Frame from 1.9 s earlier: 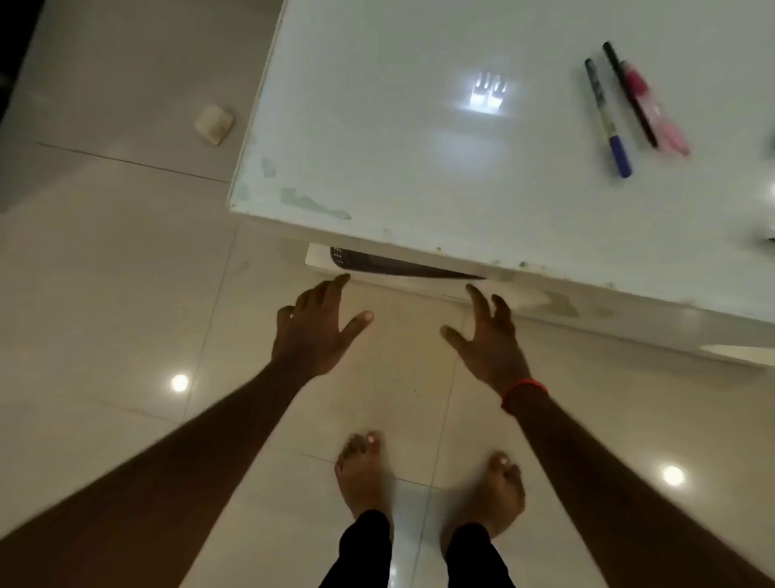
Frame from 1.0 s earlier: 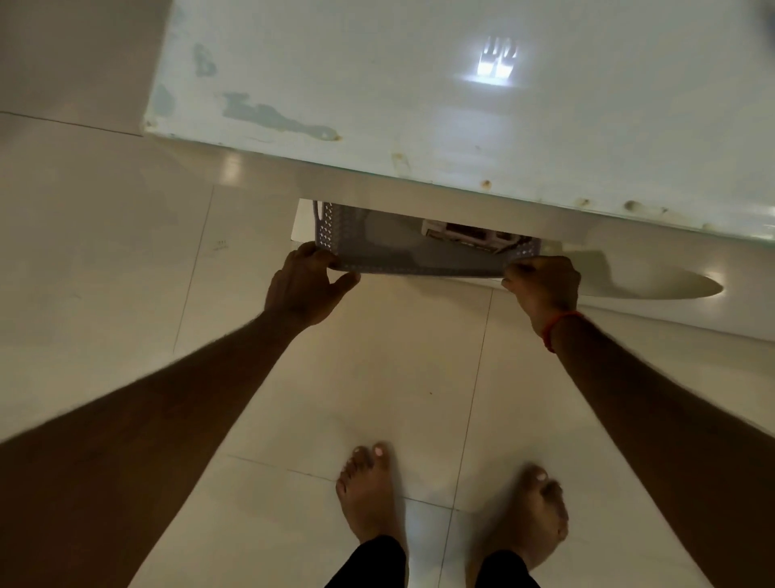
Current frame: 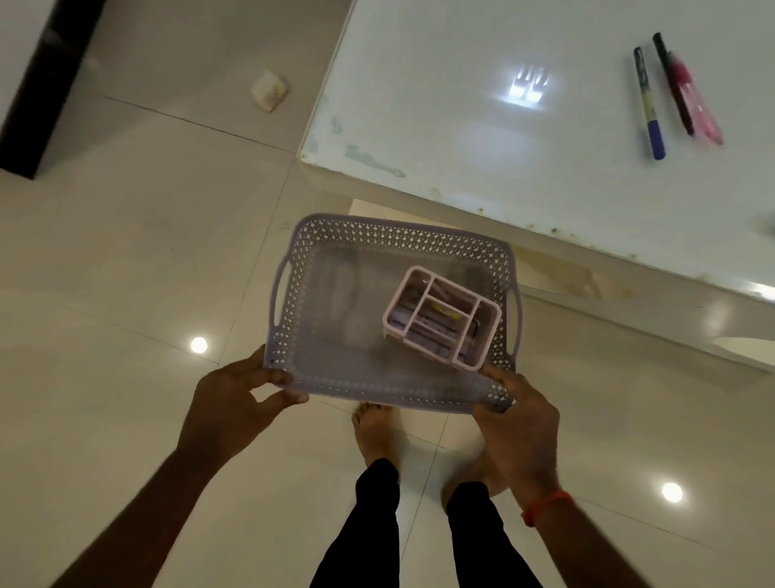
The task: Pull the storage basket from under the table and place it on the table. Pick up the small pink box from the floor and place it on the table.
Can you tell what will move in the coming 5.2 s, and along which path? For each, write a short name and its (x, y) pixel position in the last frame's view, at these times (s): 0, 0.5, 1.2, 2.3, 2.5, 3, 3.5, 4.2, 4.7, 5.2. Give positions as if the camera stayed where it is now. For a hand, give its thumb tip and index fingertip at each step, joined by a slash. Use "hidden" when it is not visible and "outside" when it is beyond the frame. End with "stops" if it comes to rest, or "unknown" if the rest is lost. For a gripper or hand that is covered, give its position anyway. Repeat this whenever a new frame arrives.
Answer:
gray perforated storage basket: (394, 313) (349, 295) (465, 98) (495, 88) stops
pink compartment pen holder: (441, 318) (419, 299) (520, 103) (547, 76) stops
left hand: (308, 403)/(297, 379) (222, 442)/(225, 400) (349, 180)/(335, 166) (371, 177)/(342, 95) (370, 188)/(330, 111) (327, 223)/(302, 163) (235, 153)/(212, 84) outside outside outside
right hand: (480, 404)/(484, 366) (484, 413)/(480, 381) (565, 192)/(567, 180) (470, 174)/(513, 92) (408, 208)/(459, 109) (437, 189)/(474, 109) (379, 16)/outside outside outside (186, 25)/(206, 16)

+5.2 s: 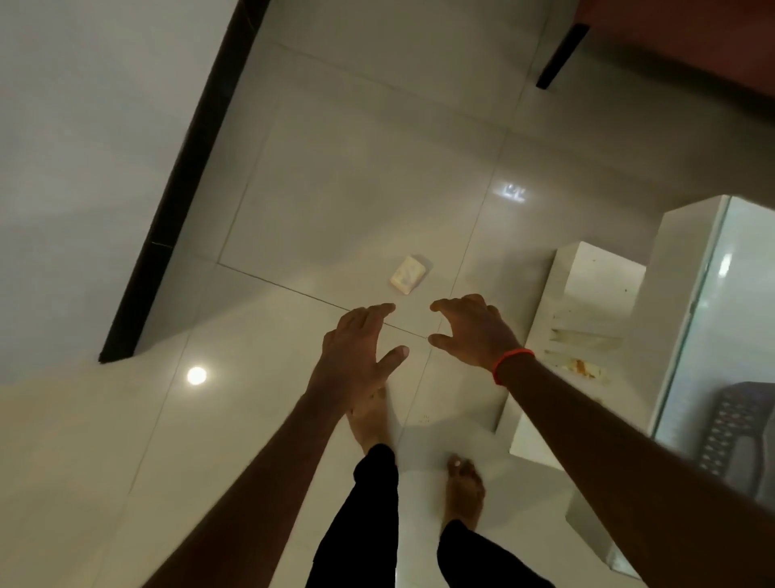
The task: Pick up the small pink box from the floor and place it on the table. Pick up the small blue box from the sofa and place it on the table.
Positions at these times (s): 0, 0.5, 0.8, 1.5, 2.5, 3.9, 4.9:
small pink-lidded box: (408, 274) (408, 274) (408, 274) (477, 199) outside (766, 290) (766, 290)
left hand: (407, 345)/(390, 302) (379, 288)/(370, 254) (383, 289)/(377, 261) (470, 177)/(459, 171) (668, 280)/(609, 287) unknown
right hand: (429, 336)/(436, 306) (396, 292)/(405, 267) (395, 291)/(391, 265) (456, 206)/(492, 184) (755, 283)/outside unknown

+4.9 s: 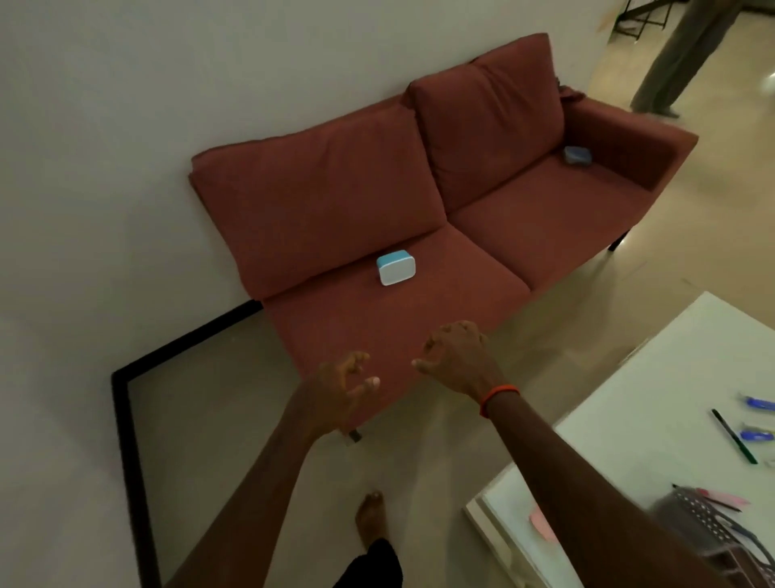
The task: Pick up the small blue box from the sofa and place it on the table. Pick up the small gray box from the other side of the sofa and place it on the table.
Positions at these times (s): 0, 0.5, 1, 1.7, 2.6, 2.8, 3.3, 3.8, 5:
blue box with white lid: (396, 268) (396, 268) (396, 268) (402, 264) (557, 307) (591, 330) (632, 417) (621, 461) (621, 461)
left hand: (377, 379)/(368, 356) (391, 290)/(388, 279) (404, 258)/(397, 252) (399, 266)/(399, 252) (558, 296)/(558, 292) (596, 318)/(593, 315) (619, 379)/(620, 379) (590, 378)/(589, 380) (592, 194)/(587, 189)
right hand: (410, 364)/(427, 356) (394, 292)/(410, 297) (407, 246)/(416, 248) (431, 260)/(440, 264) (535, 290)/(588, 286) (570, 309)/(629, 310) (594, 396)/(632, 403) (586, 435)/(626, 440) (630, 220)/(633, 217)

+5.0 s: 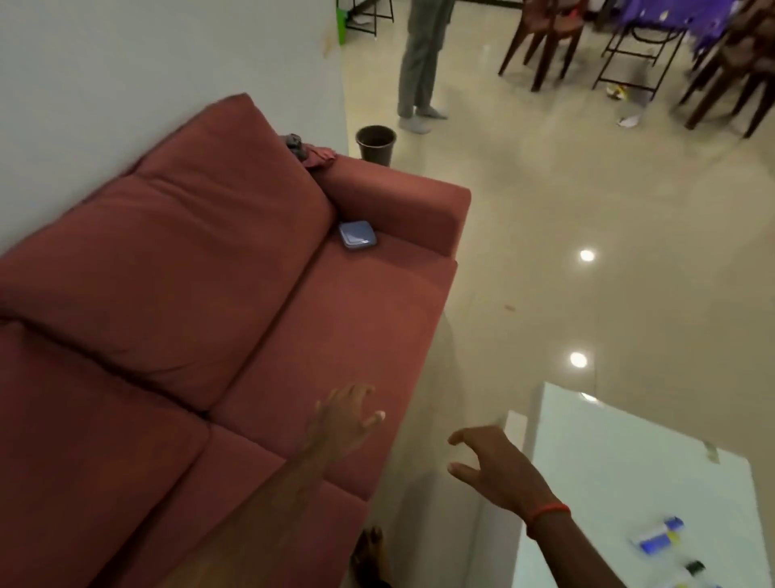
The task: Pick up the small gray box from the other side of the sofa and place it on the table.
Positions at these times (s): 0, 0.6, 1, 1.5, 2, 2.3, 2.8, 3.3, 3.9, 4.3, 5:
square gray box: (357, 234) (357, 234) (357, 234) (360, 229) (401, 247) (460, 284) (593, 487) outside outside outside outside
left hand: (381, 414)/(372, 390) (357, 290)/(343, 287) (346, 238)/(333, 239) (351, 240)/(347, 236) (382, 261)/(380, 248) (434, 290)/(434, 279) (558, 470)/(558, 456) outside outside outside outside
right hand: (449, 465)/(449, 439) (386, 293)/(389, 291) (367, 238)/(372, 230) (367, 233)/(372, 227) (411, 250)/(421, 246) (471, 292)/(487, 289) (605, 507)/(624, 524) outside outside outside outside

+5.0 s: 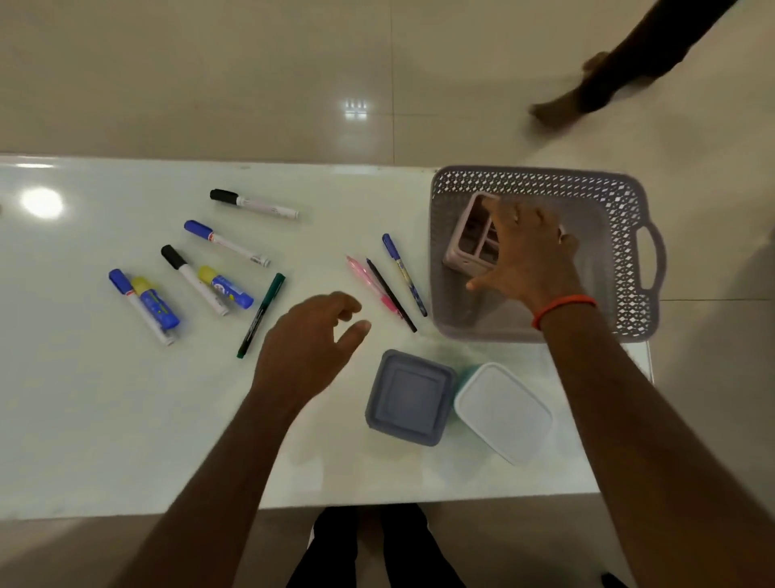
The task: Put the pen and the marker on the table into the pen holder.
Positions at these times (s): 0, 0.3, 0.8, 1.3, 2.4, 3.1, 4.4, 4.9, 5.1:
pink compartment pen holder: (487, 238) (505, 244) (359, 320) (286, 374) stops
black-capped white marker: (254, 204) (254, 204) (254, 204) (254, 204) (236, 224) (353, 343) (320, 325) stops
blue-capped white marker: (226, 242) (226, 242) (226, 242) (226, 242) (236, 237) (333, 330) (315, 312) stops
black-capped white marker: (194, 280) (194, 280) (194, 280) (194, 280) (194, 280) (208, 287) (302, 347) (303, 339) (303, 339)
left hand: (368, 321)/(359, 307) (363, 311)/(353, 301) (267, 361)/(281, 353) (241, 387)/(227, 363) (162, 285)/(157, 284) (204, 267)/(186, 255) (303, 348)/(285, 304) (276, 323)/(246, 283) (120, 288)/(116, 289)
right hand: (468, 288)/(491, 207) (474, 274)/(486, 232) (357, 378)/(324, 326) (294, 439)/(256, 381) (229, 250)/(214, 233) (335, 319)/(337, 282) (348, 315)/(350, 300) (326, 329)/(328, 316) (267, 312)/(264, 302)

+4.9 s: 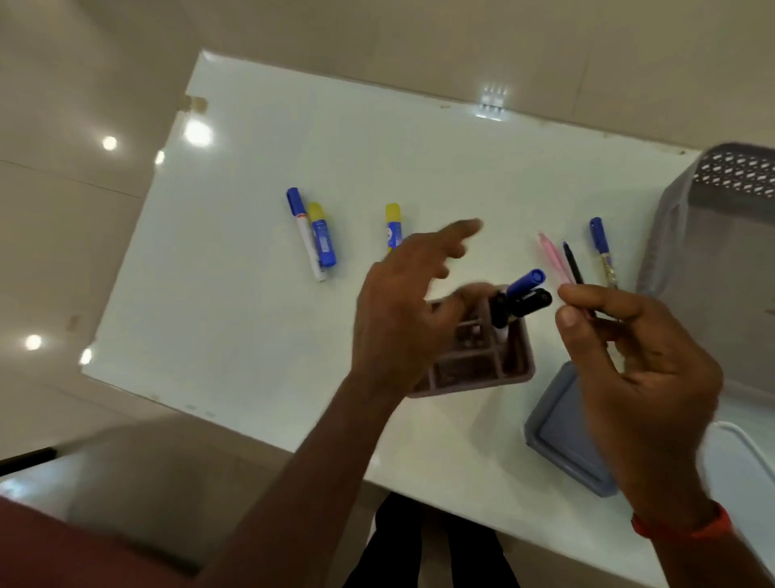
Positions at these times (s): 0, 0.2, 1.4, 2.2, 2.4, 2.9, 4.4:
blue-capped white marker: (306, 234) (306, 234) (218, 297) (482, 335) (516, 340) (545, 344) (545, 344)
blue glue stick with yellow cap: (394, 228) (394, 228) hidden (535, 121) (565, 151) (555, 264) (453, 348)
blue glue stick with yellow cap: (321, 235) (320, 237) (313, 244) (568, 149) (603, 165) (596, 304) (485, 328)
left hand: (486, 284)/(469, 225) (327, 197)/(321, 197) (226, 277)/(193, 251) (476, 311)/(456, 274) (508, 348)/(519, 314) (416, 289)/(420, 276) (451, 353)/(450, 328)
right hand: (569, 310)/(575, 293) (526, 264)/(527, 250) (318, 253)/(315, 235) (509, 110)/(542, 110) (549, 139)/(579, 139) (563, 270)/(559, 199) (477, 338)/(490, 312)

